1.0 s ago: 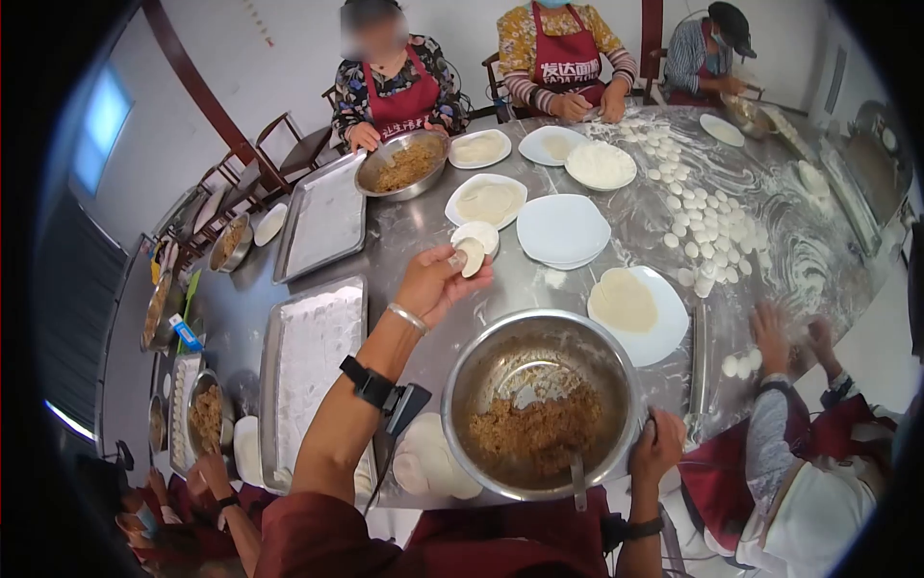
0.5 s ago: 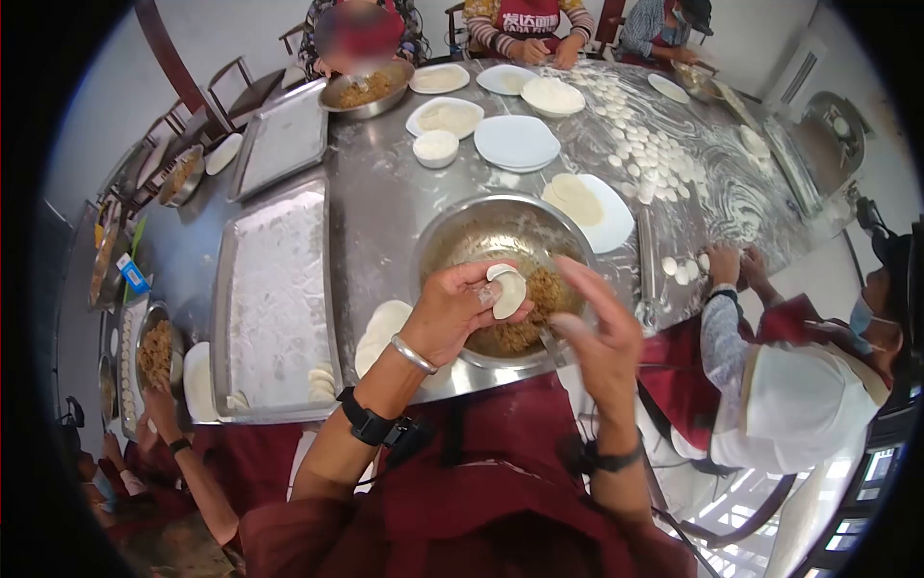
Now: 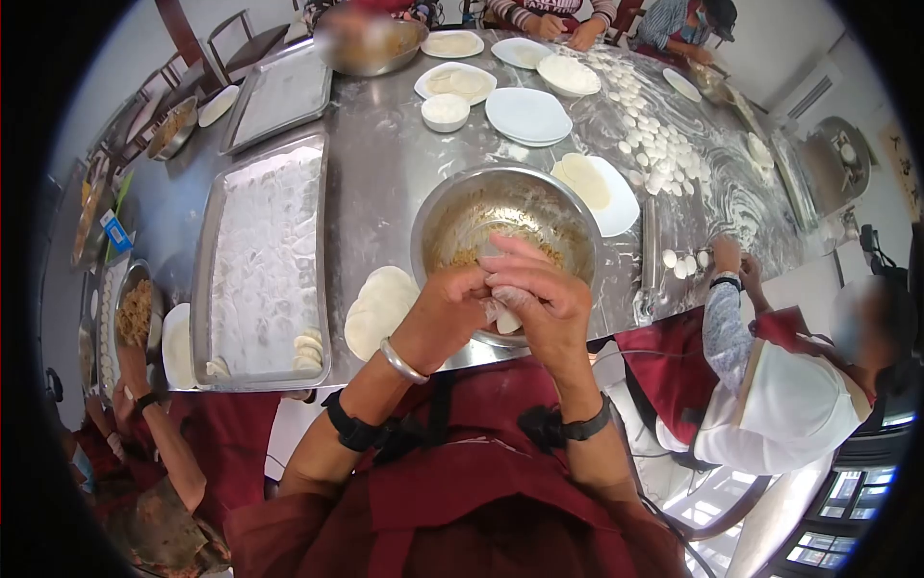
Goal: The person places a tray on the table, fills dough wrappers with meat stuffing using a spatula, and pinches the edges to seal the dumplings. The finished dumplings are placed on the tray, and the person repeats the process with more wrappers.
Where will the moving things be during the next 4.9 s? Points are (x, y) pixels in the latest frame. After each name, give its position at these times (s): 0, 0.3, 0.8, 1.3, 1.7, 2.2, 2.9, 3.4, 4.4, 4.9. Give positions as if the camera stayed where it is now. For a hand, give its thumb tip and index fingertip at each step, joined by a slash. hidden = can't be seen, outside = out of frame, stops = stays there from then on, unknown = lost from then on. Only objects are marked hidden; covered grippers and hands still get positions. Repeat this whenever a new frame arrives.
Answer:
white crescent dumpling: (504, 314) (503, 285) (502, 282) (499, 294) (510, 284) (507, 289) (495, 319) (491, 303) (488, 317) (484, 315)
left hand: (506, 303)/(519, 294) (508, 294)/(515, 270) (461, 263)/(506, 253) (483, 280)/(509, 256) (486, 284)/(511, 246) (476, 280)/(513, 253) (470, 273)/(516, 279) (460, 274)/(510, 278) (449, 279)/(502, 296) (477, 318)/(498, 290)
right hand: (495, 295)/(490, 275) (501, 288)/(508, 247) (502, 274)/(501, 245) (492, 294)/(498, 248) (521, 285)/(531, 256) (520, 280)/(524, 257) (503, 317)/(500, 302) (502, 304)/(498, 291) (481, 318)/(464, 293) (601, 298)/(597, 277)

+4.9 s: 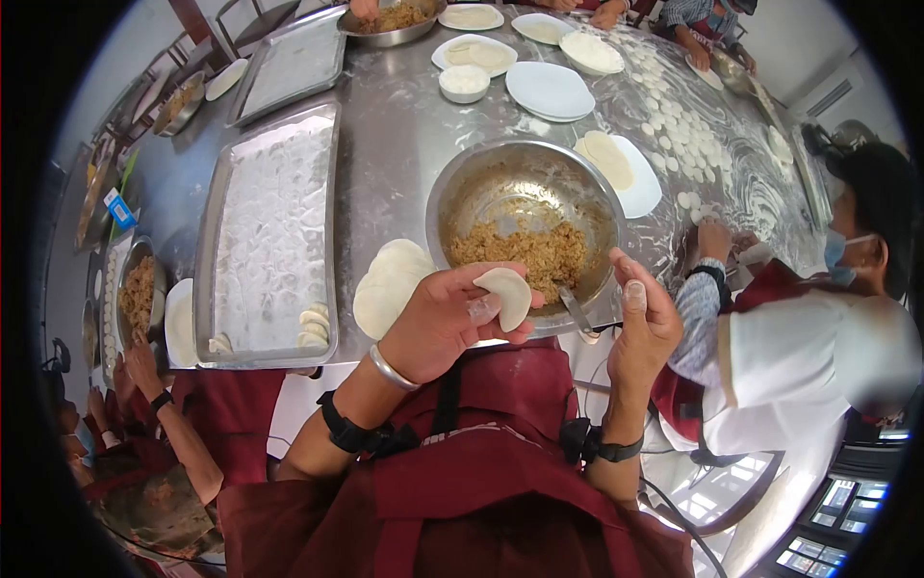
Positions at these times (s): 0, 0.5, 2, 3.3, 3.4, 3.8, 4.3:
white crescent dumpling: (507, 295) (474, 300) (454, 317) (424, 297) (373, 300) (291, 291) (316, 292)
left hand: (500, 298)/(523, 268) (474, 314)/(499, 268) (456, 339)/(459, 272) (408, 309)/(436, 265) (373, 304)/(387, 265) (293, 296)/(296, 277) (314, 301)/(321, 282)
right hand: (630, 282)/(626, 259) (647, 283)/(646, 265) (472, 319)/(472, 306) (461, 305)/(458, 278) (541, 291)/(536, 255) (659, 282)/(661, 261) (648, 292)/(651, 276)

